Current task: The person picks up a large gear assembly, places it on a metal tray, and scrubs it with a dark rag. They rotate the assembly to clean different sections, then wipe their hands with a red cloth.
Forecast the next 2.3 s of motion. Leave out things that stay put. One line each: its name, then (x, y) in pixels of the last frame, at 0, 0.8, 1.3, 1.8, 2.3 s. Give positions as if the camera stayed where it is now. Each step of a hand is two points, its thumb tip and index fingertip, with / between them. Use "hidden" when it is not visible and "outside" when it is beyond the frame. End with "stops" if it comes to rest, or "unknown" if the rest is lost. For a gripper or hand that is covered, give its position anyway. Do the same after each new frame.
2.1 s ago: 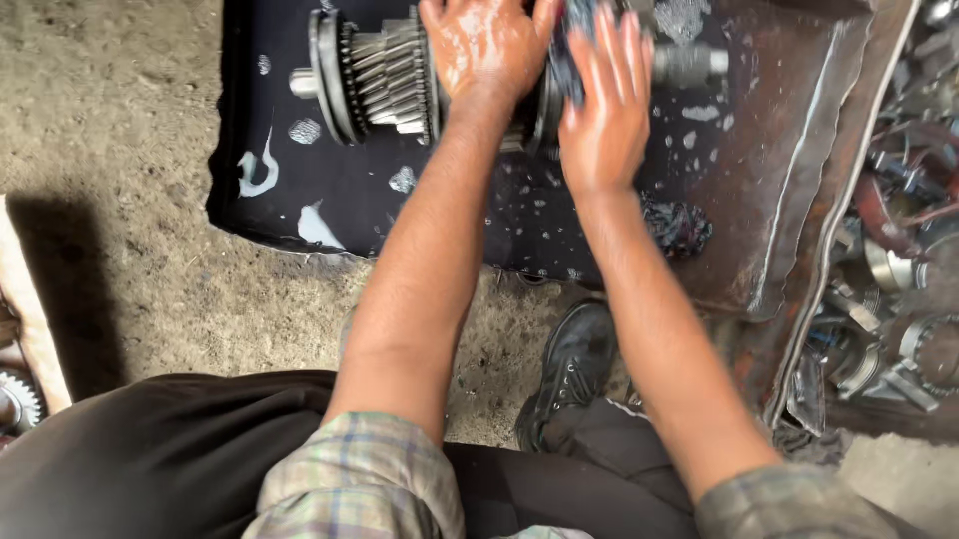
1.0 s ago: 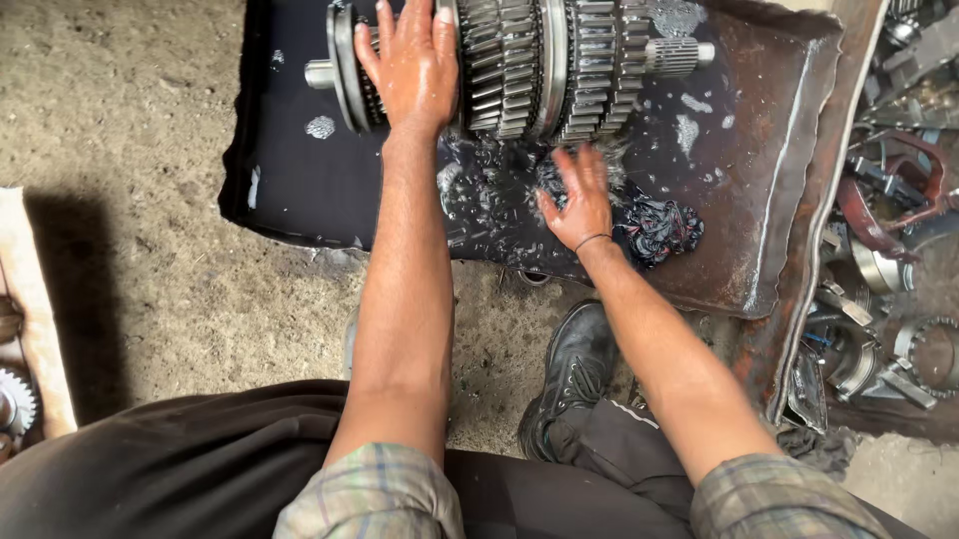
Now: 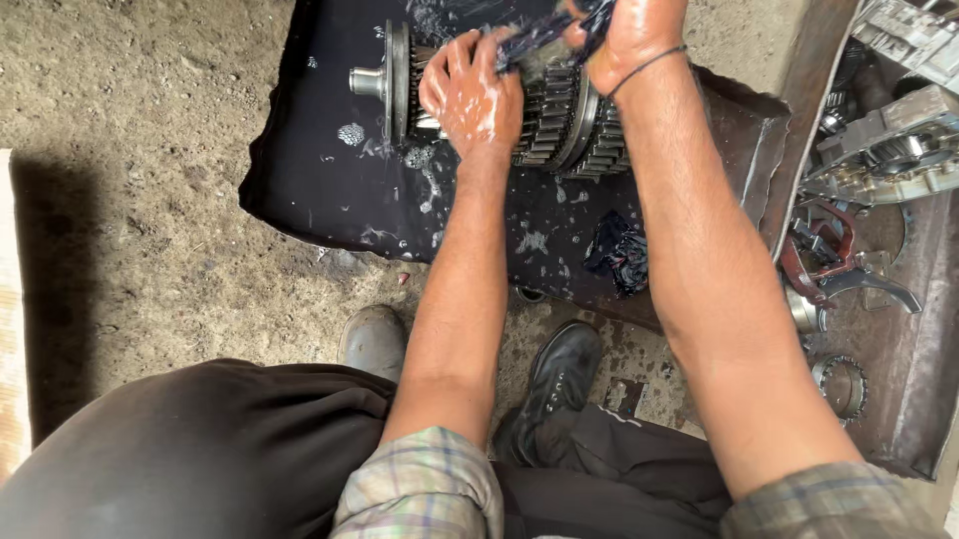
dark wet rag: (585, 133) (527, 61) (516, 58) (533, 192) (517, 203)
left hand: (499, 80)/(495, 30) (493, 56)/(482, 27) (494, 54)/(483, 27) (497, 57)/(477, 31) (401, 50)/(363, 35)

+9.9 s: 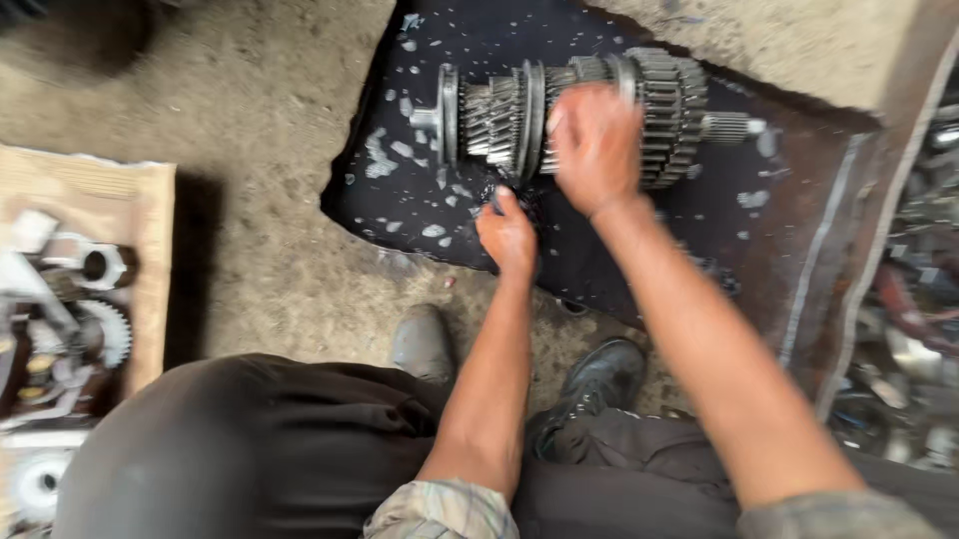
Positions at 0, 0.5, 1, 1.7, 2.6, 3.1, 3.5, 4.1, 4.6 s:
large steel gear shaft assembly: (584, 120) (566, 121) (562, 121) (567, 118) (555, 118) (556, 118) (557, 118) (569, 117) (565, 119)
dark wet rag: (491, 192) (512, 199) (532, 205) hidden (541, 75) (493, 75) (483, 95) (536, 205) hidden
left hand: (497, 184)/(502, 199) (474, 139)/(495, 138) (501, 131)/(509, 133) (502, 121)/(504, 146) (495, 110)/(487, 157) (488, 123)/(492, 132) (487, 118)/(504, 129) (498, 107)/(499, 140) (497, 153)/(506, 163)
right hand: (554, 131)/(562, 122) (518, 223)/(522, 202) (526, 222)/(543, 188) (522, 215)/(529, 199) (552, 9)/(535, 31) (482, 109)/(486, 80) (484, 64)/(497, 71) (539, 209)/(540, 197) (555, 226)/(560, 201)

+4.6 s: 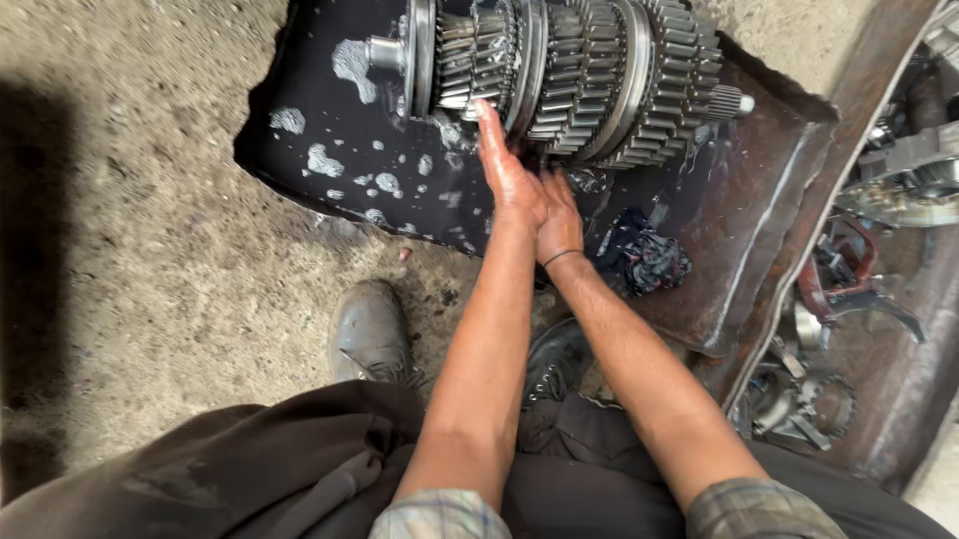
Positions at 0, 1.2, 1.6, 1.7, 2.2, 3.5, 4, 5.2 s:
dark wet rag: hidden hidden (578, 12) (576, 23) (576, 21) (549, 95) (559, 194) (595, 217)
left hand: (482, 110)/(479, 117) (513, 96)/(546, 127) (500, 105)/(504, 141) (491, 99)/(477, 114) (510, 74)/(509, 51) (473, 86)/(441, 119) (493, 105)/(499, 107) (517, 103)/(488, 128)

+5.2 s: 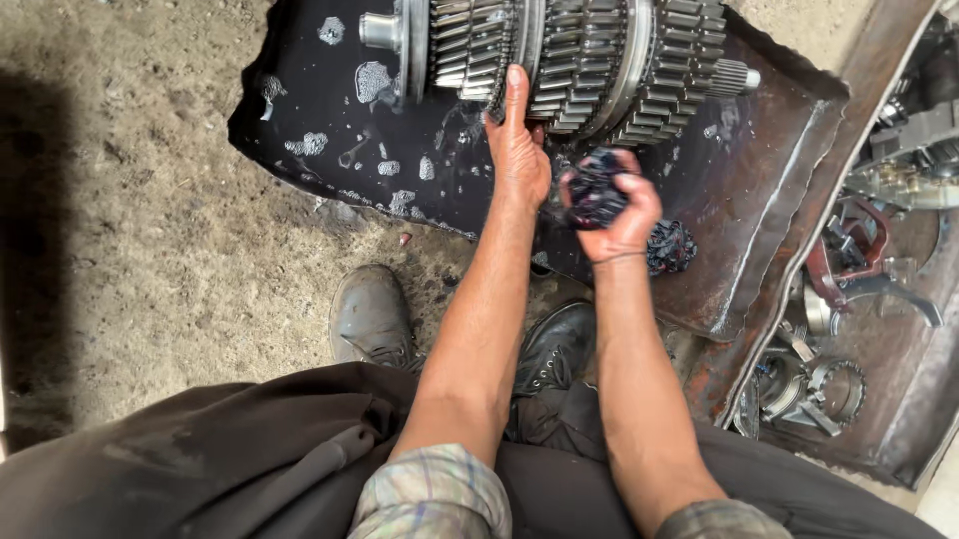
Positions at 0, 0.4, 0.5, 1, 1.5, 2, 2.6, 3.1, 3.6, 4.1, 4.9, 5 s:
large steel gear shaft assembly: (562, 52) (554, 50) (555, 52) (559, 55) (560, 54) (571, 64) (577, 57) (577, 66) stops
dark wet rag: (596, 190) (686, 84) (691, 44) (635, 56) (552, 176) (597, 163) (553, 130) (547, 183) stops
left hand: (516, 79)/(488, 108) (516, 77)/(532, 92) (516, 62)/(536, 95) (512, 66)/(539, 99) (508, 67)/(524, 66) (504, 70)/(533, 89) (509, 68)/(537, 67) (549, 65)/(554, 63) (664, 151)/(652, 160) (688, 244)/(659, 225) (690, 227)/(672, 198) (697, 202)/(672, 178)
right hand: (625, 173)/(615, 154) (744, 42)/(705, 54) outside/(701, 0) (684, 8)/(656, 14) (534, 194)/(553, 170) (643, 160)/(631, 144) (573, 138)/(579, 142) (667, 193)/(648, 180) (756, 238)/(745, 222) (719, 272)/(712, 260) (699, 258)/(704, 247) (709, 253)/(714, 243)

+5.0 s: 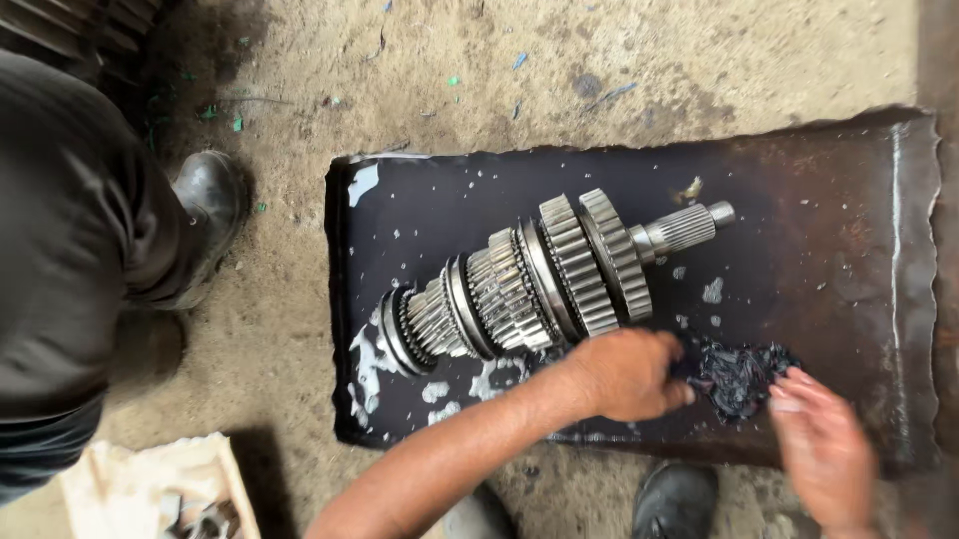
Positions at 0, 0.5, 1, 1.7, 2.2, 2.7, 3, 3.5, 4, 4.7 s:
left hand: (685, 395)/(665, 357) (608, 520)/(580, 469) outside outside outside unknown
right hand: (773, 405)/(782, 385) outside outside outside outside unknown

